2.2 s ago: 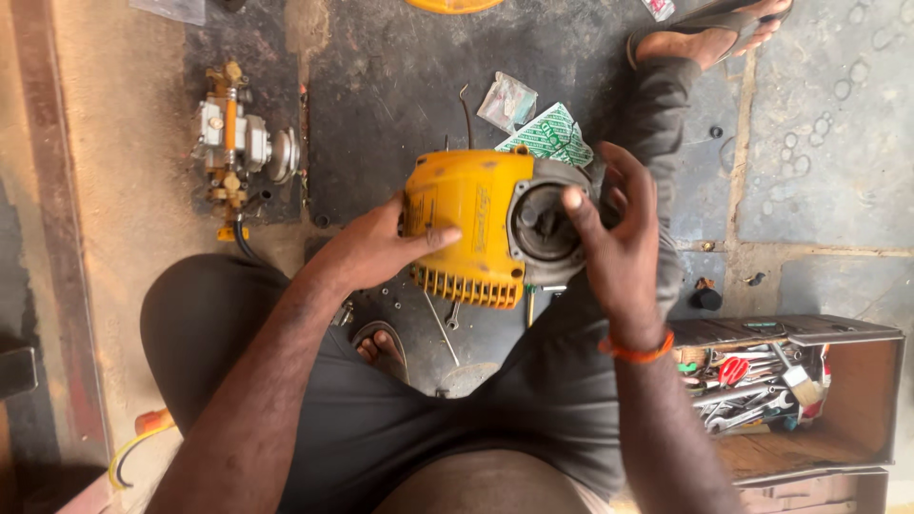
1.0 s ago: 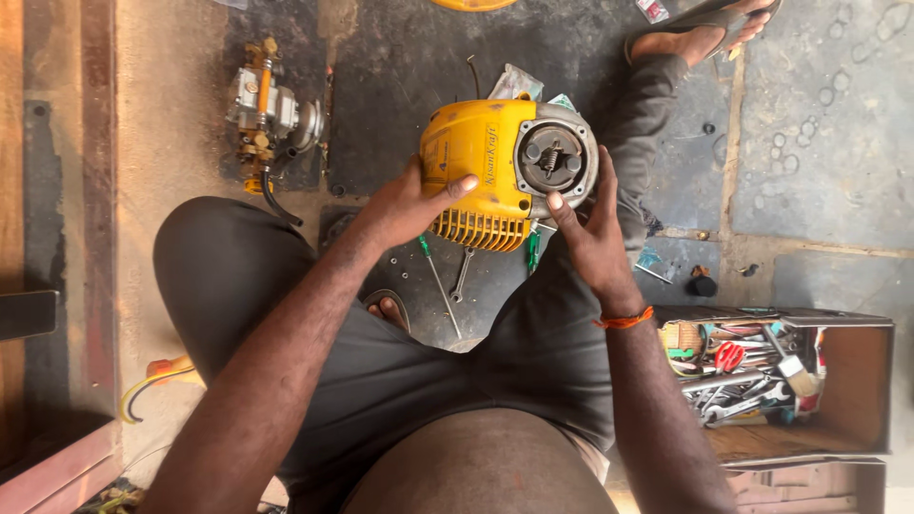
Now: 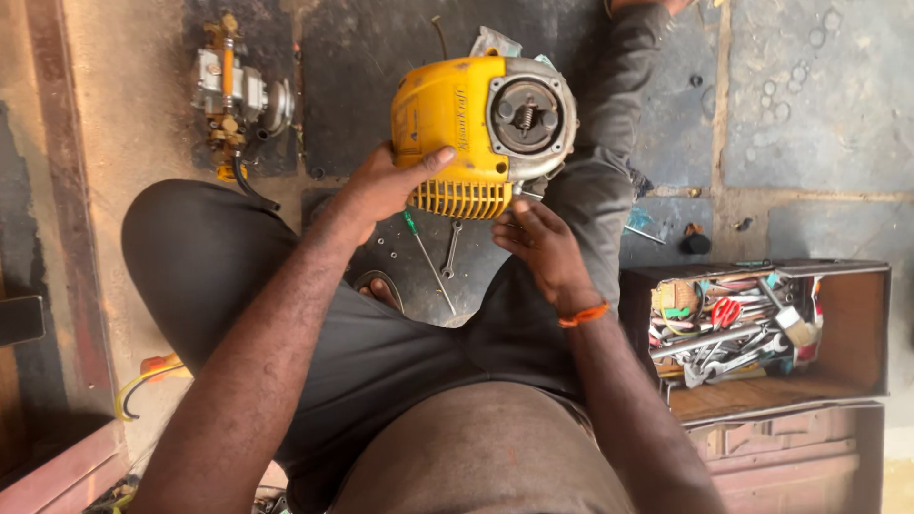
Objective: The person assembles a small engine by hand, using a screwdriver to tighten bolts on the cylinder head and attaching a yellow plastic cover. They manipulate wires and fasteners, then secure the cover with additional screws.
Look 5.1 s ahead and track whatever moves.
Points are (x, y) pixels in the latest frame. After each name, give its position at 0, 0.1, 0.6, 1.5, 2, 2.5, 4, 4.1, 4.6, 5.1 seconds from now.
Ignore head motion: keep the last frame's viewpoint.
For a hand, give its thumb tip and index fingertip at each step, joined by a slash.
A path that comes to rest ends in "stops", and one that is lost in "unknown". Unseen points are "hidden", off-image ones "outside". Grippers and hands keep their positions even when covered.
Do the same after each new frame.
yellow small engine: (480, 131) (479, 131) (477, 133) (484, 130) (492, 131) (454, 106) stops
left hand: (450, 156)/(438, 160) (446, 156)/(433, 163) (435, 155)/(407, 151) (449, 153)/(430, 158) (447, 132)/(405, 133) (93, 166)/(31, 109) (345, 314)/(325, 299) (354, 333)/(334, 322) (385, 307)/(375, 303) (313, 301)/(285, 309)
right hand: (526, 203)/(512, 201) (519, 204)/(505, 202) (507, 211)/(494, 218) (516, 207)/(506, 211) (571, 198)/(566, 194) (613, 211)/(666, 177) (636, 190)/(684, 157) (636, 181)/(693, 145) (648, 140)/(690, 128) (645, 140)/(693, 116)

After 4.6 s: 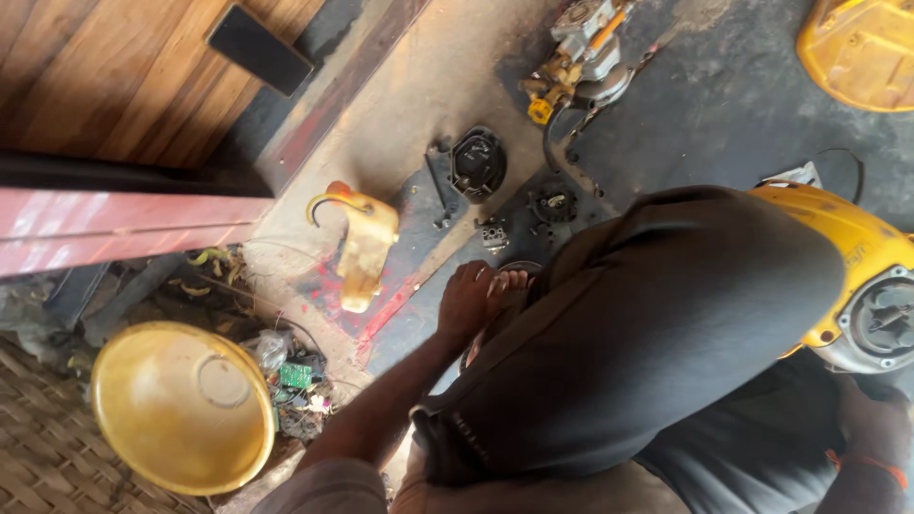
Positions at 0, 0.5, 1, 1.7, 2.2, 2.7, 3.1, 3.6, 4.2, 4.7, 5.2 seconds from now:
left hand: (500, 286)/(495, 276) (449, 229)/(424, 216) (452, 221)/(441, 209) (468, 162)/(461, 155) (443, 168)/(438, 161) (455, 183)/(447, 173) (479, 200)/(481, 194) (479, 192)/(475, 187) (473, 188)/(470, 185) (454, 205)/(450, 197) (462, 198)/(461, 192)
right hand: (831, 360)/(872, 382) (832, 360)/(889, 378) (826, 361)/(880, 376) (830, 359)/(880, 381) (826, 364)/(884, 390) (812, 343)/(848, 359) (808, 345)/(844, 365) (777, 345)/(797, 351) (774, 339)/(814, 351) (785, 351)/(827, 357) (794, 353)/(818, 341)

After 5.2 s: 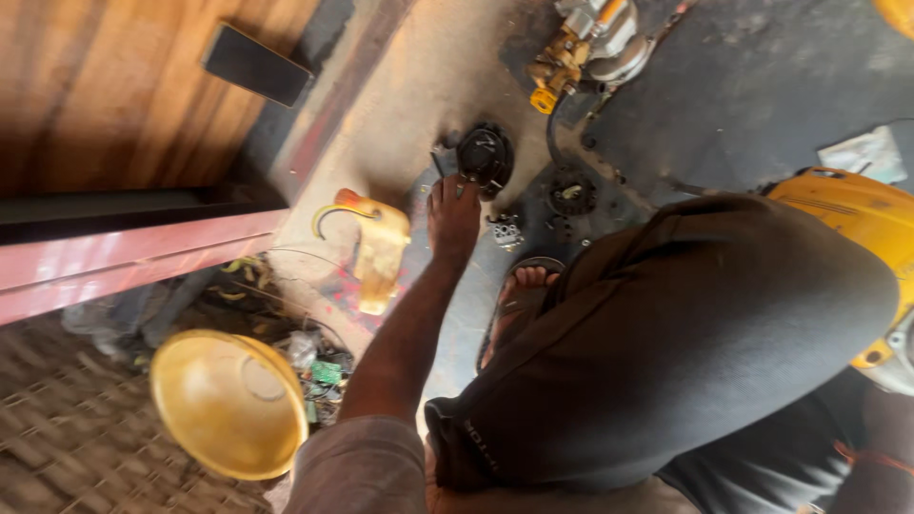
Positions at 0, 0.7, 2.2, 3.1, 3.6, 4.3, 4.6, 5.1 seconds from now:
left hand: (477, 192)/(476, 185) (502, 194)/(500, 187) (484, 179)/(487, 175) (472, 173)/(470, 172) (475, 155)/(469, 161) (486, 152)/(463, 142) (469, 139)/(459, 137) (458, 150)/(448, 146)
right hand: (865, 346)/(898, 333) (877, 333)/outside (873, 322)/outside (871, 334)/(913, 332) (874, 322)/outside (837, 325)/(891, 338) (827, 326)/(885, 341) (825, 323)/(889, 339)

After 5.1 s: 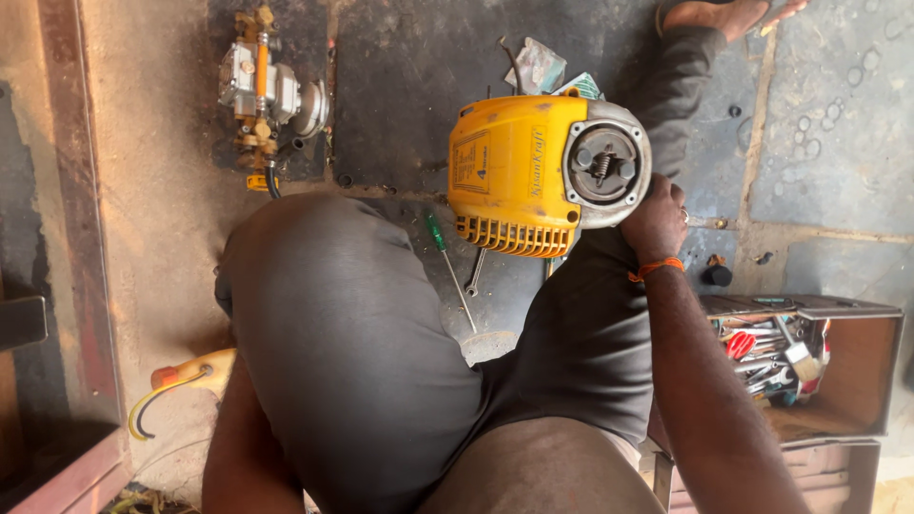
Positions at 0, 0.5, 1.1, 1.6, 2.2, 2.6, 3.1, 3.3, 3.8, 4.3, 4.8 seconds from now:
left hand: (255, 258)/(245, 260) (258, 242)/(247, 245) (271, 253)/(259, 253) (285, 248)/(271, 246) (265, 254)/(251, 250) (337, 262)/(327, 254) (394, 288)/(388, 279) (412, 281)/(406, 273) (374, 315)/(364, 308) (388, 274)/(376, 267) (371, 268)/(365, 265)
right hand: (611, 187)/(654, 168) (612, 188)/(653, 167) (632, 169)/(658, 144) (629, 171)/(650, 137) (620, 186)/(652, 172) (613, 188)/(648, 174) (618, 200)/(651, 184) (628, 206)/(664, 184) (672, 186)/(695, 160) (708, 188)/(721, 163) (652, 198)/(708, 178)

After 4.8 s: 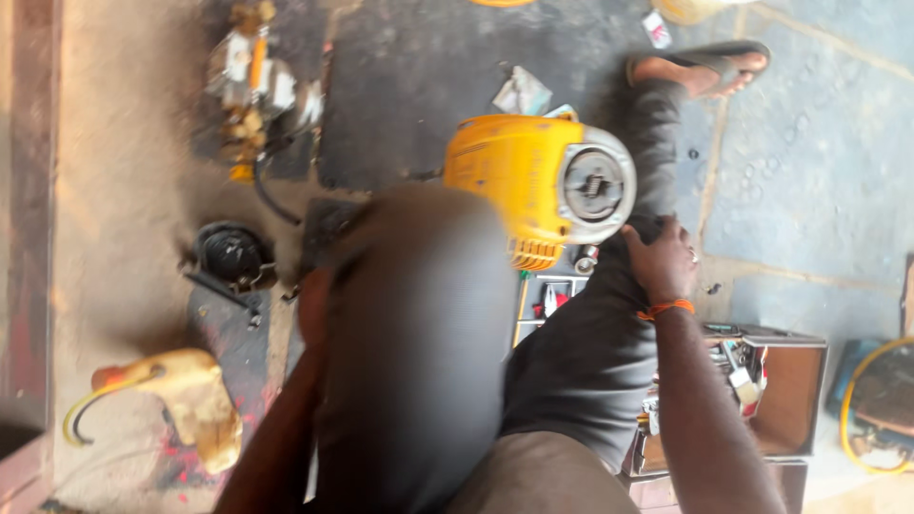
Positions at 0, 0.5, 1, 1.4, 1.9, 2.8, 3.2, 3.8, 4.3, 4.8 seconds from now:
small metal screw: hidden hidden (530, 292) (562, 311) (575, 232) (565, 231) stops
left hand: (344, 275)/(338, 272) (257, 266)/(244, 262) (487, 273)/(488, 260) (538, 311)/(544, 320) (488, 259)/(497, 263) (489, 263)/(500, 272) (491, 264)/(502, 274) (480, 260)/(490, 267) (469, 257)/(480, 262) (441, 256)/(453, 261)
right hand: (620, 225)/(669, 211) (633, 255)/(659, 240) (603, 311)/(623, 280) (558, 330)/(566, 309) (573, 238)/(581, 219) (563, 238)/(571, 220) (557, 235)/(563, 218) (557, 225)/(562, 217) (643, 200)/(642, 189) (498, 240)/(499, 234)

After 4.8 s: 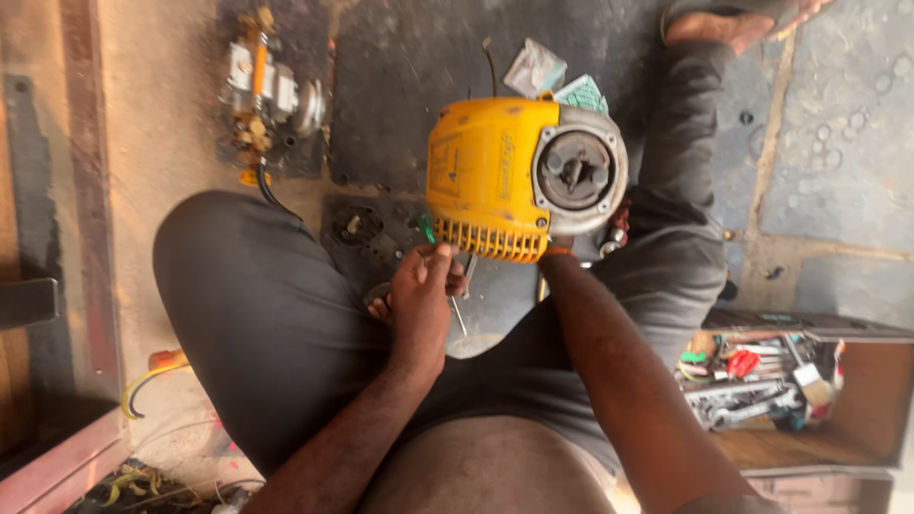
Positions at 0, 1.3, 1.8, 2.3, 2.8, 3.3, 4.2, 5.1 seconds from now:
blue T-handle screwdriver: hidden hidden (696, 249) (654, 222) (659, 223) (618, 193) (586, 200) (580, 195)
left hand: (444, 248)/(458, 252) (457, 228)/(471, 227) (568, 226)/(589, 191) (564, 213)/(579, 194) (563, 211)/(575, 192) (566, 217)/(572, 196) (561, 218)/(552, 206) (555, 215)/(546, 198)
right hand: (526, 225)/(528, 219) (641, 309)/(652, 299) (679, 257)/(686, 245) (631, 222)/(648, 214) (636, 224)/(645, 215) (597, 209)/(611, 166) (566, 260)/(578, 203) (565, 220)/(568, 194)

